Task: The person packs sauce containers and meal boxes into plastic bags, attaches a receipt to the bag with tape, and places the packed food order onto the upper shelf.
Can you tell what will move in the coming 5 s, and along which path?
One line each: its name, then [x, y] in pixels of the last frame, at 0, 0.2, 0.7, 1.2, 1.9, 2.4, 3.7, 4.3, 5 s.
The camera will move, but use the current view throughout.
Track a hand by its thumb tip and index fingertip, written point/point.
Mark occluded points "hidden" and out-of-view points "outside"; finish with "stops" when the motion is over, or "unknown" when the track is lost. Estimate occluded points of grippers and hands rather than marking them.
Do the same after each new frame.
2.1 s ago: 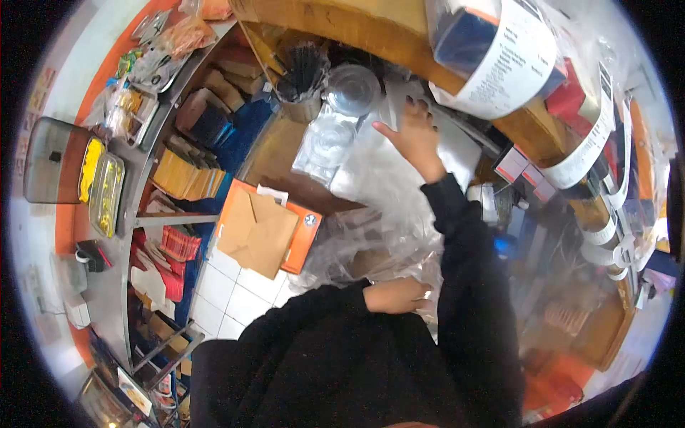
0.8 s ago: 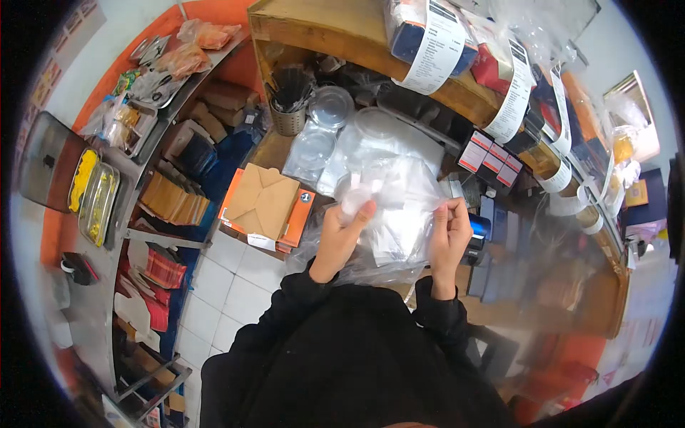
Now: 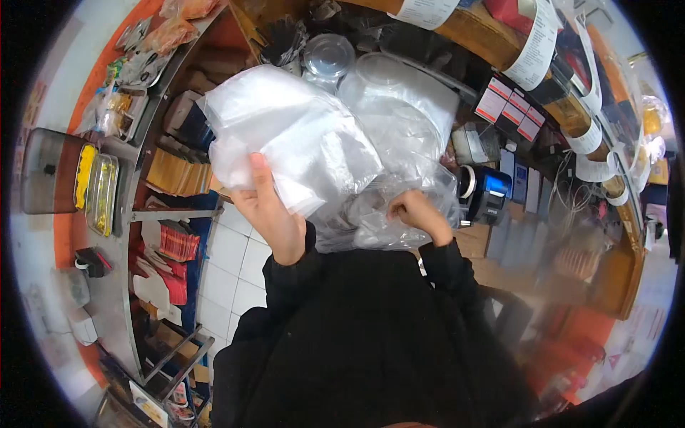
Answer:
bunch of clear plastic bags: [291, 139] [326, 143] [391, 172] [389, 170] [329, 132] [394, 171] [394, 148] [399, 128] [399, 128]
large clear plastic bag: [380, 214] [396, 219] [397, 228] [397, 228] [391, 215] [385, 218] [385, 218] [380, 210] [342, 226]
left hand: [254, 157]/[252, 144] [306, 149]/[304, 135] [382, 164]/[389, 167] [369, 157]/[376, 159] [297, 145]/[294, 134] [369, 163]/[370, 151] [367, 117]/[371, 131] [352, 199]/[342, 165] [334, 247]/[323, 221]
right hand: [399, 206]/[391, 202] [413, 209]/[407, 200] [454, 169]/[454, 171] [467, 165]/[461, 170] [398, 218]/[393, 210] [424, 166]/[445, 152] [521, 162]/[516, 161] [419, 231]/[411, 219] [241, 206]/[220, 135]

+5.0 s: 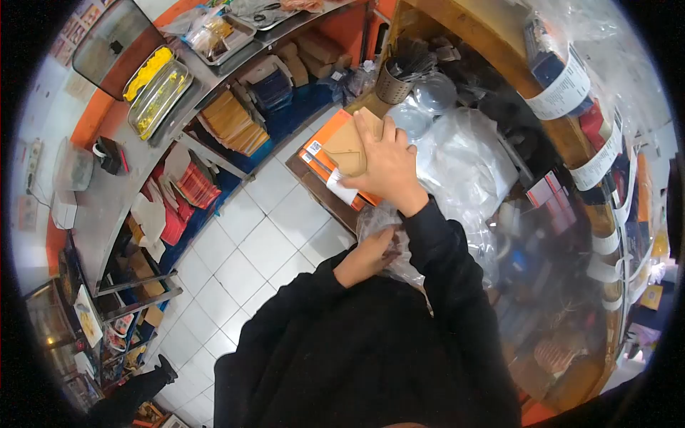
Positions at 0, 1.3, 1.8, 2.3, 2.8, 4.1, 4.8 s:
large clear plastic bag: [391, 241] [445, 247] [453, 250] [469, 262] [525, 289] stops
small brown kraft box: [351, 144] [426, 159] stops
bagged stack of meal boxes with long receipt: [640, 214] [640, 214] [640, 214] [640, 214] [639, 222] hidden [641, 266]
bagged orange drinks: [659, 244] [659, 244] [659, 244] [659, 244] [654, 248] hidden [650, 301]
left hand: [398, 252]/[401, 226] [395, 255]/[401, 244] [422, 237]/[421, 226] [466, 258]/[472, 236] [664, 221]/[663, 199] unknown
right hand: [353, 177]/[372, 108] [424, 222]/[456, 176] [508, 310]/[528, 292] [557, 351]/[564, 346] unknown

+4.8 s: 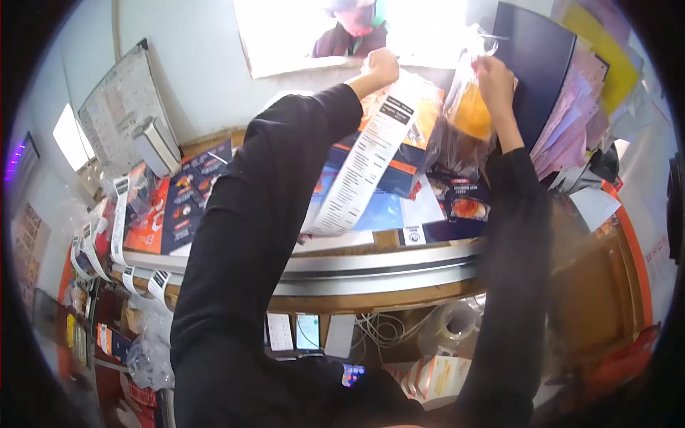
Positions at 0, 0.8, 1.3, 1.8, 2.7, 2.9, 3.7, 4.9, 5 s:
orange and blue meal box with label: [106, 339] [106, 339] [106, 339] [106, 339] [106, 339] [106, 339] [103, 337] [149, 294] [149, 294]
orange and blue meal box: hidden hidden hidden hidden hidden [96, 348] hidden [95, 334] [90, 339]
bagged stack of meal boxes with long receipt: [383, 139] [353, 134] [353, 134] [353, 134] [353, 134] hidden hidden hidden hidden
bagged orange drinks: [469, 116] [469, 114] [465, 108] [449, 111] hidden hidden hidden hidden hidden
small bagged food box with receipt: [242, 212] [243, 216] [174, 207] [185, 211] [145, 214] [145, 214] [145, 214] hidden hidden
left hand: [396, 59]/[393, 61] [234, 176]/[230, 146] [152, 170]/[153, 144] [164, 175]/[162, 164] [82, 341]/[75, 326] [104, 373]/[97, 368] [131, 370]/[130, 363] [137, 373]/[137, 368] [130, 365]/[133, 361]
right hand: [477, 58]/[474, 61] [443, 132]/[483, 103] [439, 131]/[472, 115] [423, 151]/[462, 124] outside/[190, 417] [139, 400]/[139, 384] [105, 346]/[94, 323] [100, 346]/[95, 321] [94, 343]/[95, 320]

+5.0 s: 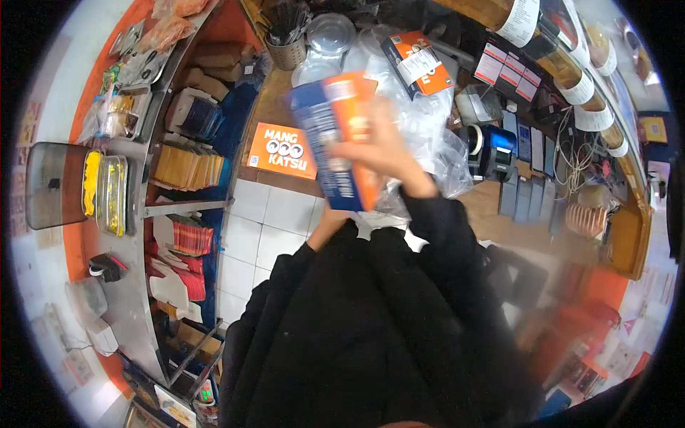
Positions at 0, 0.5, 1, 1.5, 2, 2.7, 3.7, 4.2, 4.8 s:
large clear plastic bag: [433, 166] [406, 179] [362, 180] [361, 202] [387, 171] [380, 168] [409, 147] [410, 173] [386, 183]
orange and blue meal box with label: [417, 64] [417, 64] [417, 64] [417, 64] [417, 64] [414, 59] [416, 148] [451, 172] [442, 175]
orange and blue meal box: [337, 139] [430, 175] [434, 173] [434, 173] [434, 173] [434, 173] [434, 173] hidden hidden
orange and blue meal box: [283, 150] [283, 150] [283, 150] [299, 132] [379, 176] [396, 166] stops
left hand: [355, 188]/[360, 179] [331, 195]/[347, 144] [300, 216]/[302, 201] [319, 244]/[323, 234] [362, 194]/[332, 141] [325, 192]/[311, 149] [383, 139]/[351, 92] [378, 186]/[371, 143] [346, 221]/[361, 183]
right hand: [328, 152]/[355, 83] [405, 167]/[451, 146] [334, 194]/[324, 188] [290, 159]/[283, 92] [358, 188]/[388, 156] [402, 69]/[419, 38] [384, 184]/[442, 155] [416, 201]/[435, 169] [415, 72]/[418, 66]

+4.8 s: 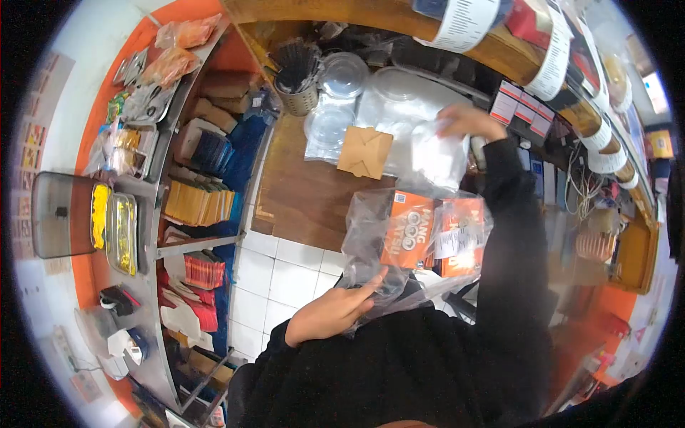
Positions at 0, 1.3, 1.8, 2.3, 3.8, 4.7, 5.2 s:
bunch of clear plastic bags: [437, 155] [452, 175] [452, 175] [452, 175] hidden hidden hidden
large clear plastic bag: [407, 251] [440, 249] [471, 264] [435, 236] [395, 226] [431, 240] [421, 237]
small brown kraft box: [365, 152] [365, 152] [365, 152] [384, 216] [366, 204] [391, 196] [397, 196]
orange and blue meal box with label: [460, 235] [460, 235] [460, 235] [453, 225] [411, 242] [428, 261] [412, 262]
left hand: [371, 301]/[385, 264] [394, 283]/[400, 244] [484, 304]/[502, 279] [454, 301]/[477, 277] [393, 238]/[396, 237] [416, 242]/[407, 222] [413, 229]/[397, 221]
right hand: [436, 129]/[438, 119] [464, 254]/[466, 218] [510, 320]/[513, 317] [434, 229]/[438, 218] [482, 197]/[479, 192] [429, 241]/[424, 231] [429, 247]/[427, 240]

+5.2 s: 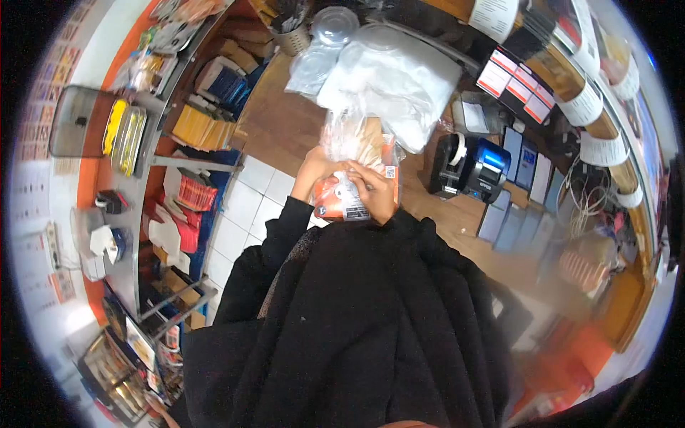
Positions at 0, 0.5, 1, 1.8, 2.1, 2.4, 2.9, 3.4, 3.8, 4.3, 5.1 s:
large clear plastic bag: [353, 166] [351, 165] [351, 164] [343, 159] [342, 156] [340, 153] [337, 152] [339, 155] [349, 164] stops
orange and blue meal box with label: [348, 196] [356, 198] [357, 199] [351, 195] [351, 195] [348, 197] [352, 194] [358, 190] [377, 191] [364, 191] [364, 191]
short white paper receipt: [603, 150] [603, 150] [603, 150] [603, 150] [603, 150] [603, 150] [603, 150] [603, 150] [602, 148] [444, 226] [438, 214]
left hand: [348, 158]/[339, 150] [326, 175]/[332, 172] [330, 182]/[331, 177] [329, 182]/[329, 178] [328, 184]/[329, 179] [329, 184]/[329, 180] [330, 184]/[329, 179] [324, 185]/[325, 182] [357, 200]/[355, 197] [452, 216]/[449, 209] [440, 225]/[442, 223]
right hand: [354, 175]/[352, 166] [342, 172]/[341, 169] [342, 177]/[344, 174] [348, 179]/[350, 176] [347, 180]/[348, 177] [347, 180]/[349, 178] [349, 184]/[348, 176] [356, 169]/[356, 166] [602, 165]/[609, 180] [462, 227]/[465, 221] [449, 211]/[452, 218]

